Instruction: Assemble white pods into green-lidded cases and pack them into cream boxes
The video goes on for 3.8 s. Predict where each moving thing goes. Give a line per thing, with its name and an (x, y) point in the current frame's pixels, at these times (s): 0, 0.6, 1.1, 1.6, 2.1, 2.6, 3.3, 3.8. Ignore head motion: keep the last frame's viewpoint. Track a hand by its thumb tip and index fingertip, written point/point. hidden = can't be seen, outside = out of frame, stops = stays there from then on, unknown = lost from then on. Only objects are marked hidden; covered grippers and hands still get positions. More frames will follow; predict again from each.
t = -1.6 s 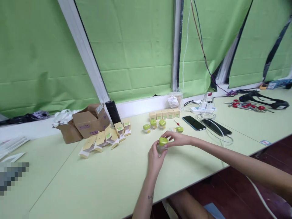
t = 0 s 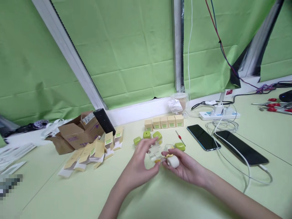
green case lid: (167, 163) (167, 163) (175, 162) (167, 160) stops
clear plastic case base: (155, 153) (156, 168) hidden hidden hidden hidden hidden hidden
white pod: (173, 161) (178, 161) (185, 152) (185, 160) hidden hidden hidden hidden
small yellow ring insert: (169, 156) (170, 150) (176, 142) (169, 159) hidden hidden hidden hidden
left hand: (156, 161)/(159, 139) (157, 175)/(155, 160) (173, 167)/(173, 162) (166, 157)/(169, 160) (164, 156)/(169, 159) (165, 157)/(169, 161) (169, 160)/(169, 162) (168, 160)/(170, 161)
right hand: (168, 150)/(164, 153) (168, 152)/(170, 157) (176, 144)/(173, 144) (173, 160)/(171, 158) (173, 161)/(168, 159) (172, 161)/(167, 158) (174, 159)/(170, 159) (174, 159)/(170, 161)

